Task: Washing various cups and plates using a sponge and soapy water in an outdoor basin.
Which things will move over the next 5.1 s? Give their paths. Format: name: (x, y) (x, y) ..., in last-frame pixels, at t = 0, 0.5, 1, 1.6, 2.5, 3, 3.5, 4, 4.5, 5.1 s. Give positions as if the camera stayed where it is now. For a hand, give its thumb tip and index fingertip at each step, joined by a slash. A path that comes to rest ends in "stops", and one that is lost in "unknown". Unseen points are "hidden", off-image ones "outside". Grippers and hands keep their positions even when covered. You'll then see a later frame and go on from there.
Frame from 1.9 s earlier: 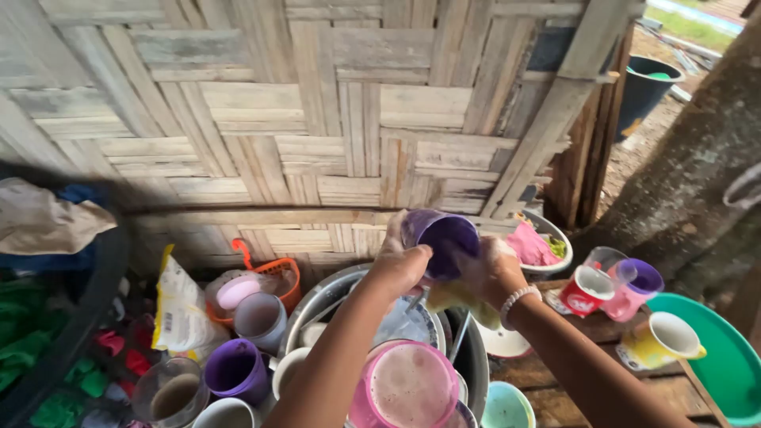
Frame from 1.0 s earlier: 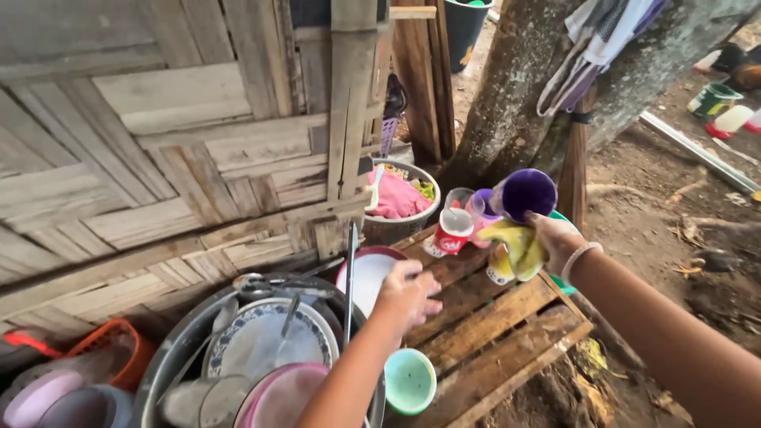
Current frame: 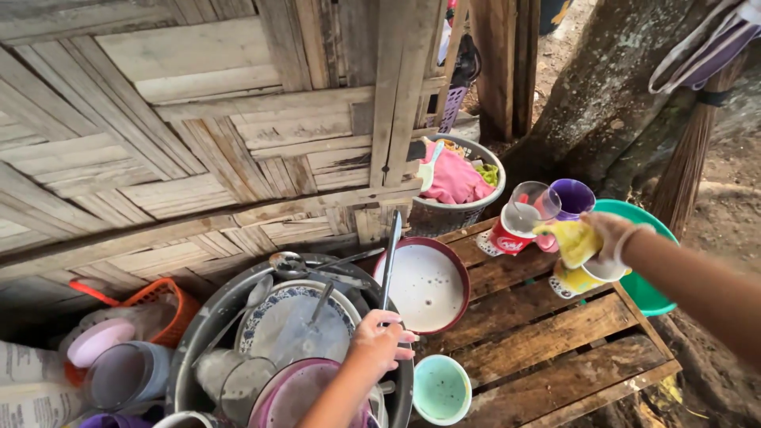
yellow and green sponge: (573, 240) (439, 315) (427, 296) (410, 272) (115, 304) (205, 171) (284, 262) (337, 325) (416, 388) (427, 386)
clear drinking glass: (235, 382) (235, 382) (235, 382) (190, 356) (197, 318) (205, 291) (224, 294) (198, 353) (255, 344) (233, 356)
left hand: (396, 324)/(397, 318) (329, 325)/(326, 314) (265, 346)/(242, 321) (170, 353)/(180, 330) (223, 347)/(220, 345) (178, 298)/(203, 290) (209, 326)/(205, 314) (174, 294)/(241, 270) (229, 289)/(261, 285) (205, 308)/(255, 300)
right hand: (577, 217)/(574, 228) (445, 312)/(443, 302) (384, 308)/(389, 279) (406, 253)/(404, 255) (129, 355)/(63, 322) (238, 136)/(208, 145) (184, 261)/(187, 219) (329, 298)/(323, 295) (426, 421)/(409, 377) (412, 401)/(423, 379)

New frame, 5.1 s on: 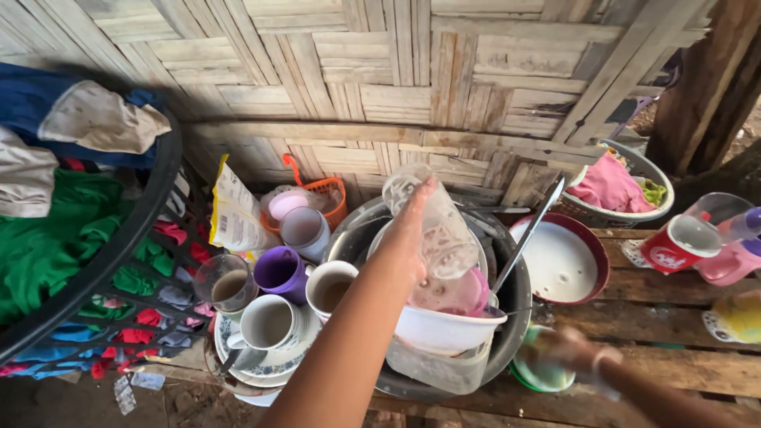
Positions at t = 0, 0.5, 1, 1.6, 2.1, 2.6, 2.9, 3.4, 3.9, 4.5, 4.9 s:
yellow and green sponge: (537, 347) (546, 265) (560, 240) (535, 250) (549, 230) (557, 247) (525, 155) (407, 178) (444, 136) (363, 156) (333, 168)
clear drinking glass: (433, 224) (456, 215) (468, 203) (472, 204) (471, 205) (468, 206) (482, 197) (433, 167) (378, 194) (342, 170) (339, 156)
left hand: (431, 179)/(445, 198) (448, 169)/(457, 184) (460, 157)/(469, 177) (466, 164)/(475, 183) (468, 169)/(475, 184) (460, 166)/(476, 189) (455, 163)/(499, 183) (417, 153)/(451, 172) (382, 148)/(435, 172) (306, 127)/(376, 136) (323, 109)/(372, 138)
right hand: (520, 351)/(533, 341) (541, 288)/(546, 248) (556, 235)/(561, 238) (532, 242)/(535, 245) (539, 238)/(551, 218) (565, 238)/(556, 234) (526, 189)/(529, 160) (426, 190)/(418, 158) (439, 107)/(443, 124) (363, 181)/(351, 166) (349, 209)/(341, 197)

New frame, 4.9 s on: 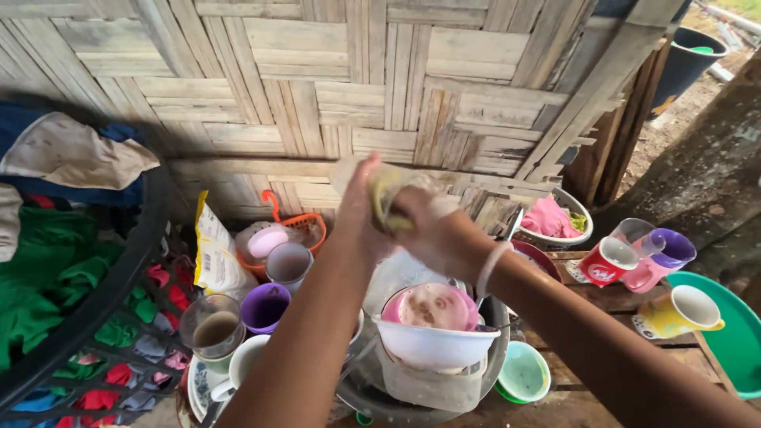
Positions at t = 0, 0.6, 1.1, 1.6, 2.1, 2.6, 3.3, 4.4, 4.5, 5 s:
yellow and green sponge: (388, 200) (382, 198) (393, 167) (395, 177) (406, 144) (410, 149) (415, 154) (408, 149) (407, 148) (401, 180)
clear drinking glass: (383, 190) (416, 212) (434, 189) (444, 188) (414, 133) (444, 186) (454, 173) (443, 150) (445, 162) (410, 165)
left hand: (373, 153)/(408, 175) (417, 175)/(431, 196) (394, 162)/(459, 172) (438, 149)/(459, 177) (373, 104)/(429, 107) (478, 159)/(474, 181) (456, 141)/(479, 175) (428, 124)/(470, 143) (436, 129)/(477, 151) (378, 134)/(435, 150)
right hand: (403, 232)/(395, 222) (415, 255)/(402, 240) (428, 215)/(415, 198) (470, 226)/(455, 191) (445, 146)/(418, 145) (461, 187)/(427, 191) (483, 201)/(478, 166) (444, 194)/(431, 176) (444, 197)/(434, 191) (415, 215)/(410, 214)

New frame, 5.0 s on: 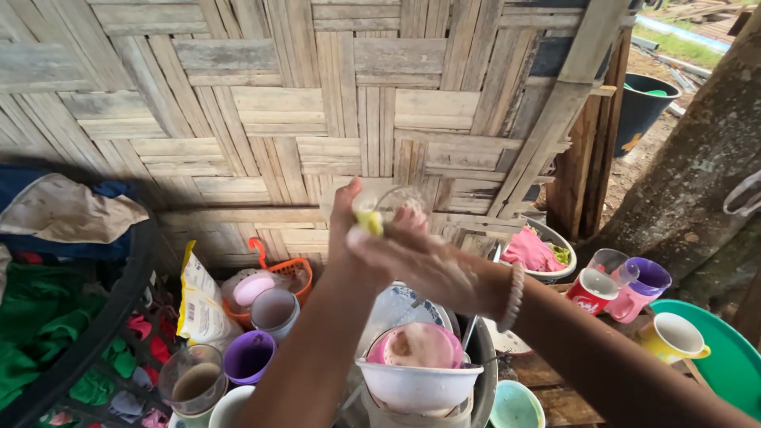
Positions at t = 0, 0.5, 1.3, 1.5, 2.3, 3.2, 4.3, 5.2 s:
yellow and green sponge: (371, 221) (340, 199) hidden hidden (350, 163) (319, 171) hidden (336, 185)
clear drinking glass: (380, 207) (379, 193) (391, 243) (391, 231) (375, 182) (346, 195) (383, 202) (369, 208)
left hand: (349, 181)/(403, 193) (343, 170)/(401, 177) (408, 212)/(423, 246) (392, 193)/(406, 226) (371, 161)/(403, 187) (358, 160)/(355, 182) (383, 162)/(388, 184) (370, 166)/(380, 188)
right hand: (384, 253)/(382, 252) (355, 167)/(339, 197) (400, 318)/(394, 299) (377, 282)/(385, 279) (324, 247)/(344, 233) (334, 237)/(335, 234) (359, 224)/(357, 219) (406, 173)/(401, 167)

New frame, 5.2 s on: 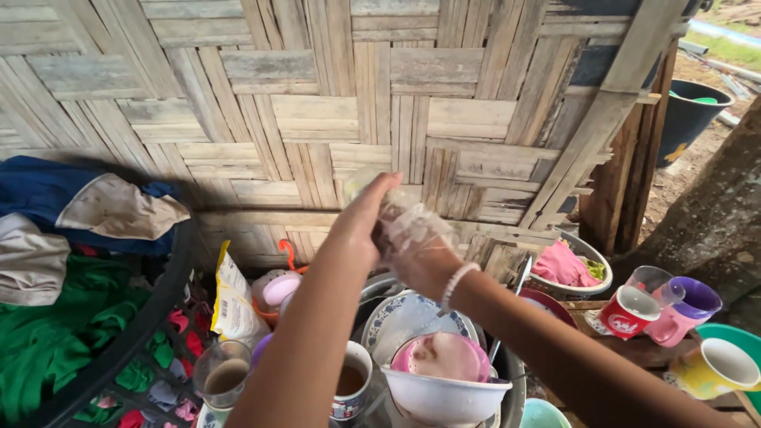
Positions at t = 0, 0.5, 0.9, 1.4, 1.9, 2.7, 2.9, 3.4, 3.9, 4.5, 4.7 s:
yellow and green sponge: (363, 190) (373, 212) (351, 165) (362, 202) (359, 156) (356, 165) (356, 186) (366, 147) (376, 149) (366, 158) (387, 147)
clear drinking glass: (395, 214) (360, 204) (370, 176) (354, 179) (384, 161) (364, 134) (365, 192) (373, 131) (395, 172) (392, 138) (401, 161)
left hand: (397, 172)/(406, 193) (349, 179)/(397, 189) (358, 167)/(411, 162) (334, 153)/(387, 165) (377, 133)/(416, 159) (351, 119)/(394, 140) (343, 122)/(370, 152) (334, 100)/(387, 95) (388, 108)/(394, 129) (342, 86)/(400, 96) (391, 97)/(402, 127)
right hand: (434, 179)/(429, 173) (444, 175)/(433, 156) (430, 110)/(348, 154) (355, 241)/(361, 205) (349, 250)/(394, 221) (389, 204)/(375, 173) (380, 232)/(353, 202) (345, 221)/(331, 143) (375, 250)/(357, 205) (364, 215)/(347, 188) (401, 239)/(385, 215)

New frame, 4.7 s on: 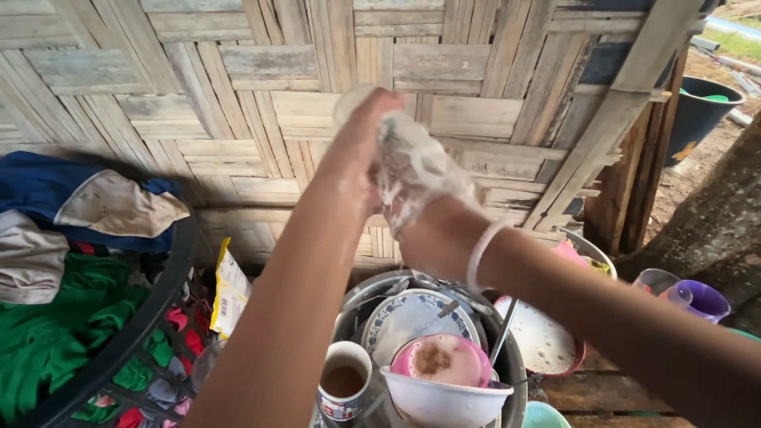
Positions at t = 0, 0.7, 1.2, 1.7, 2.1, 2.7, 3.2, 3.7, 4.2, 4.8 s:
yellow and green sponge: (390, 140) (395, 176) (379, 180) (381, 199) (393, 180) (414, 168) (388, 168) (347, 203) (325, 145) (368, 156)
clear drinking glass: (404, 155) (404, 174) (370, 175) (382, 163) (376, 155) (400, 152) (381, 143) (360, 167) (375, 171) (401, 148)
left hand: (395, 89)/(406, 120) (397, 128)/(416, 159) (350, 162)/(388, 149) (365, 124)/(391, 145) (357, 119)/(392, 122) (402, 124)/(413, 148) (342, 117)/(400, 103) (330, 111)/(354, 136) (363, 115)/(381, 133) (362, 109)/(392, 126)
right hand: (403, 232)/(387, 208) (411, 223)/(392, 201) (395, 194)/(368, 181) (394, 229)/(381, 201) (401, 223)/(369, 186) (393, 310)/(374, 183) (401, 207)/(369, 176) (350, 285)/(337, 207) (378, 280)/(348, 209) (368, 216)/(344, 175)

